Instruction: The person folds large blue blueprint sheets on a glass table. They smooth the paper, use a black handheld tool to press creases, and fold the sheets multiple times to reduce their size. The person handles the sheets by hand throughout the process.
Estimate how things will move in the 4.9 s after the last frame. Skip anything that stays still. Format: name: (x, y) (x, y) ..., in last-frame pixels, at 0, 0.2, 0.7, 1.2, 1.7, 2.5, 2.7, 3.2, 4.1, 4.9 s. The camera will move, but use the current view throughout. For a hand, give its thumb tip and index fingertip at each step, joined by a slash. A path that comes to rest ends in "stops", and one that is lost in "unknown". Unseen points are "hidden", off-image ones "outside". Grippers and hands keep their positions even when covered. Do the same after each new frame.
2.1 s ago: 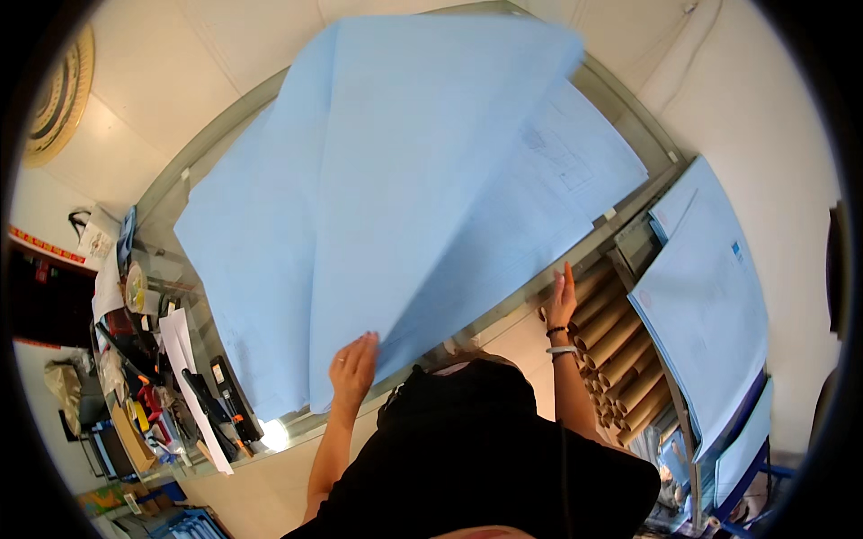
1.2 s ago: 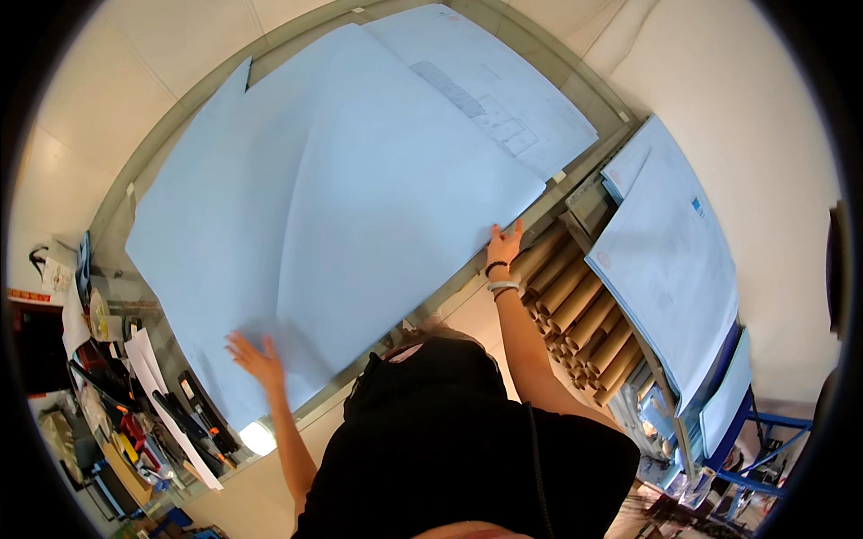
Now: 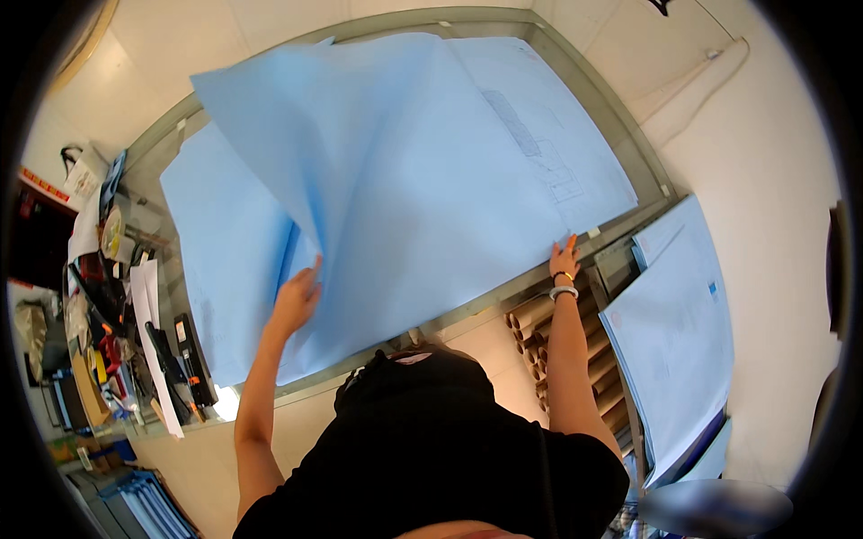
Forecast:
blue blueprint sheet with text: (229, 249) (229, 249) (229, 249) (236, 216) (258, 206) (419, 214) (412, 234) (412, 229) (405, 227) (388, 215)
blue blueprint sheet with floor plan: (297, 155) (342, 141) (437, 64) stops
left hand: (315, 289)/(320, 259) (335, 304)/(350, 273) (262, 306)/(244, 297) (204, 293)/(209, 307) (195, 237)/(192, 247) (334, 324)/(327, 293) (307, 313)/(287, 286) (318, 316)/(296, 288) (340, 295)/(319, 269) (376, 226)/(346, 206)
right hand: (555, 243)/(574, 234) (555, 243)/(574, 233) (559, 244)/(576, 233) (560, 246)/(576, 234) (534, 266)/(544, 246) (549, 256)/(530, 246) (545, 257)/(527, 253) (529, 258)/(524, 260) (485, 248)/(494, 222) (372, 209)/(366, 182)

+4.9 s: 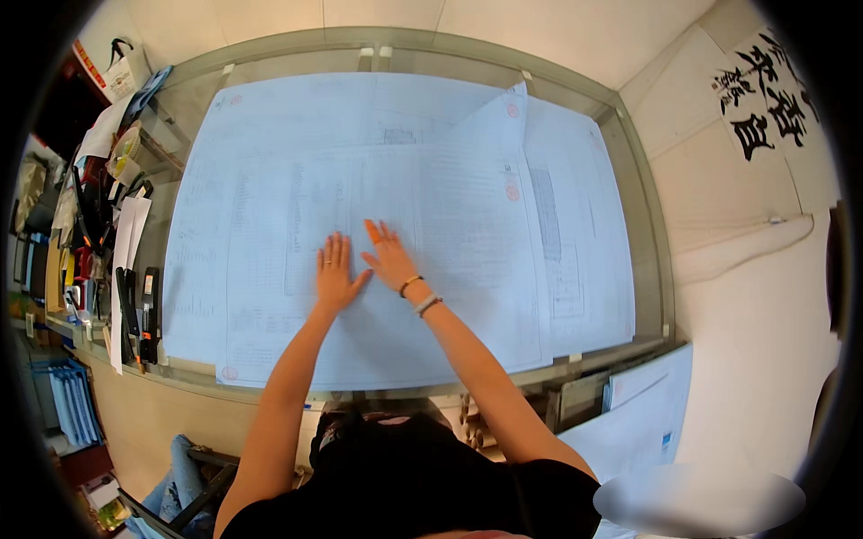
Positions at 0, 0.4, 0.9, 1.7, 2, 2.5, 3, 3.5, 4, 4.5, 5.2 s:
blue blueprint sheet with text: (378, 263) (378, 263) (378, 263) (389, 255) (374, 257) (369, 282) (388, 254) (348, 162) stops
blue blueprint sheet with floor plan: (499, 121) (499, 121) (499, 121) (499, 121) (499, 121) (499, 121) (478, 221) (473, 229) (466, 240) (462, 243) (468, 234)
right hand: (366, 255)/(371, 224) (388, 197)/(386, 173) (432, 162)/(436, 138) (488, 175)/(492, 159) (448, 264)/(451, 256) (323, 336)/(317, 326) (399, 290)/(404, 254) (482, 219)/(494, 198) (474, 226)/(485, 208) (458, 202)/(465, 182) (508, 192)/(525, 171)

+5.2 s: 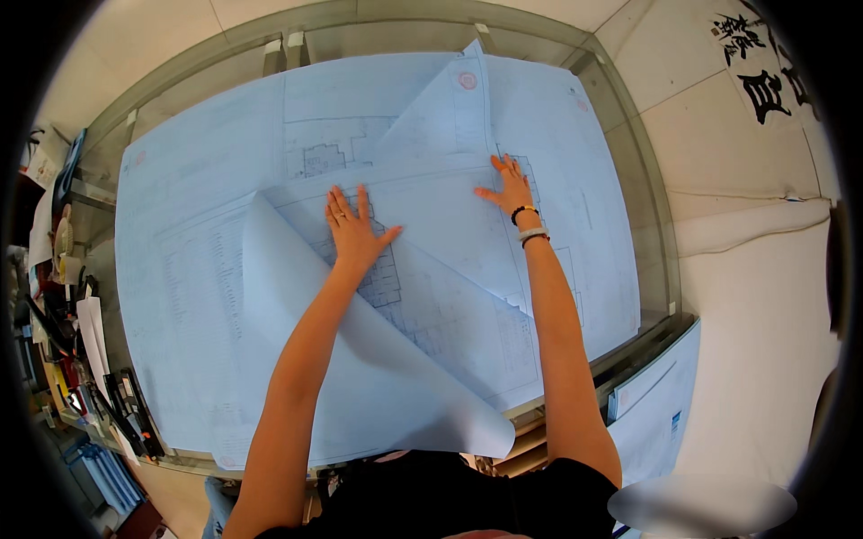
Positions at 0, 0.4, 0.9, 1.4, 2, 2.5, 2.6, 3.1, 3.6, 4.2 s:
blue blueprint sheet with floor plan: (438, 243) (422, 271) (361, 348) (366, 359) (366, 359) (366, 359) (366, 359) (366, 359) hidden hidden
blue blueprint sheet with floor plan: (445, 121) (445, 121) (436, 231) (439, 246) (439, 250) (434, 246) (436, 243) (426, 251) (371, 346) (365, 357)
blue blueprint sheet with floor plan: hidden hidden hidden (445, 122) (445, 122) (445, 122) (445, 122) (445, 122) (440, 234) (436, 251)
left hand: (399, 228)/(359, 185) (362, 143)/(337, 123) (389, 161)/(385, 135) (382, 215)/(395, 214) (434, 235)/(431, 195) (394, 219)/(368, 178) (393, 218)/(366, 177) (361, 146)/(342, 133) (386, 159)/(388, 137) (397, 242)/(414, 232)
right hand: (480, 191)/(498, 160) (450, 299)/(432, 280) (332, 434)/(308, 410) (456, 251)/(475, 223) (448, 241)/(462, 214) (471, 184)/(485, 156) (475, 182)/(494, 152) (466, 264)/(454, 230) (340, 431)/(309, 398) (455, 256)/(469, 231)

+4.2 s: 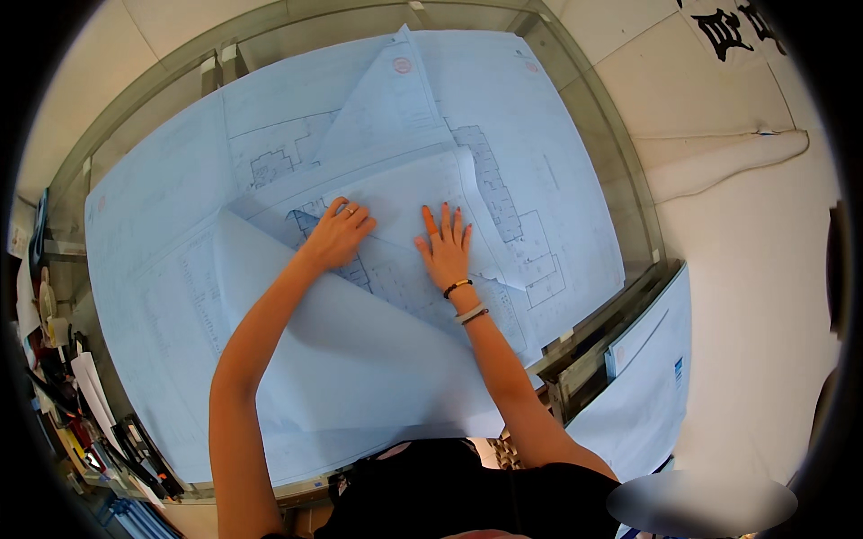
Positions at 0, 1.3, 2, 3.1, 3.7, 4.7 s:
blue blueprint sheet with floor plan: (398, 236) (403, 223) (349, 344) (353, 356) (353, 356) hidden
blue blueprint sheet with floor plan: (384, 108) (384, 108) (403, 218) (399, 228) (404, 220) (346, 358)
blue blueprint sheet with floor plan: hidden hidden hidden (379, 108) (379, 108) (398, 220)
right hand: (419, 237)/(428, 208) (438, 166)/(451, 133) (332, 418)/(298, 416) (417, 207)/(424, 179) (438, 159)/(448, 129) (403, 278)/(405, 237)

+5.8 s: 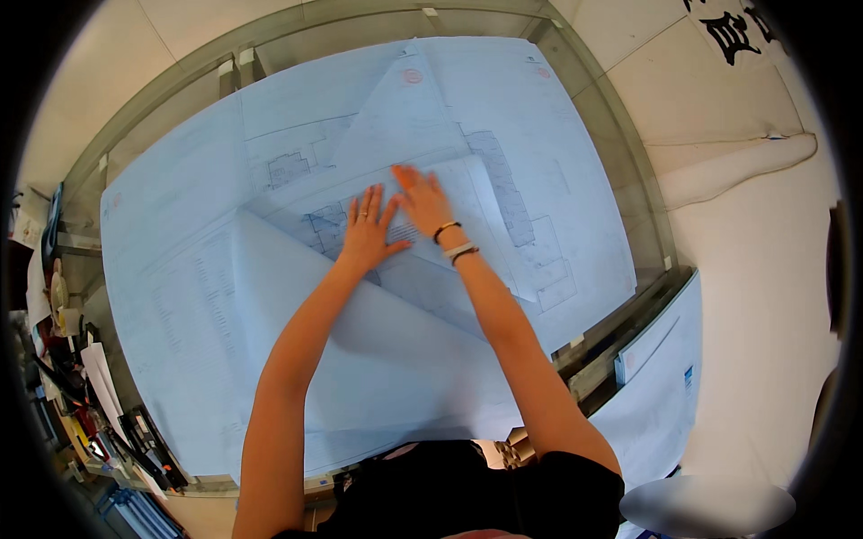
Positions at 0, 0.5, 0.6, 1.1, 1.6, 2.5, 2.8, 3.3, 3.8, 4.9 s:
blue blueprint sheet with floor plan: (411, 243) (423, 222) (422, 218) (360, 344) (358, 358) (358, 358) (358, 358) hidden hidden hidden
blue blueprint sheet with floor plan: (398, 115) (398, 115) (398, 115) (412, 227) (411, 240) (413, 230) (421, 228) (369, 333) (351, 353) (351, 353)
blue blueprint sheet with floor plan: hidden hidden hidden hidden (398, 116) (398, 116) (398, 116) (413, 197) (423, 220) (411, 239)
left hand: (405, 241)/(387, 193) (367, 220)/(331, 186) (343, 186)/(310, 165) (354, 162)/(341, 138) (368, 230)/(383, 226) (374, 239)/(336, 198) (371, 235)/(335, 197) (336, 159)/(317, 143) (352, 179)/(364, 160) (404, 241)/(387, 193)
right hand: (400, 196)/(399, 168) (466, 175)/(466, 148) (469, 184)/(466, 157) (335, 418)/(302, 407) (429, 237)/(440, 206) (442, 180)/(454, 147) (453, 182)/(461, 151) (368, 393)/(329, 399) (391, 337)/(381, 306) (422, 197)/(424, 169)

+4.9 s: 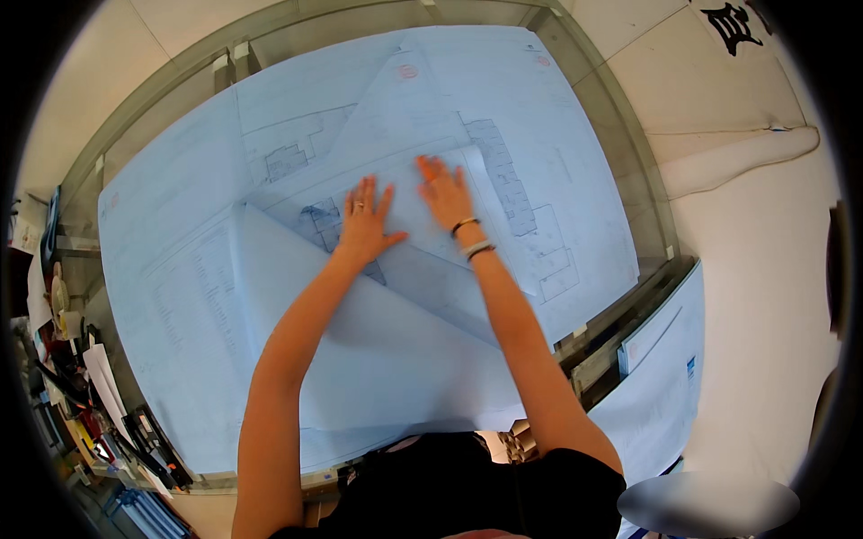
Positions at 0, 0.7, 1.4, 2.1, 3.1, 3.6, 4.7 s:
blue blueprint sheet with text: (202, 323) (202, 323) (202, 323) (202, 323) (202, 323) (202, 323) (357, 367)
blue blueprint sheet with floor plan: (411, 229) (414, 209) (361, 351) (361, 351) (361, 351) (377, 347) hidden
blue blueprint sheet with floor plan: (391, 108) (391, 108) (419, 210) (417, 229) (421, 224) (432, 235) hidden
left hand: (404, 232)/(386, 183) (326, 151)/(294, 141) (359, 189)/(372, 181) (408, 230)/(402, 183) (318, 230)/(289, 197) (266, 308)/(253, 291) (289, 411)/(268, 393)
right hand: (422, 187)/(424, 159) (455, 209)/(451, 167) (402, 299)/(400, 258) (426, 223)/(436, 194) (508, 263)/(527, 235) (438, 416)/(431, 377) (442, 387)/(429, 369)

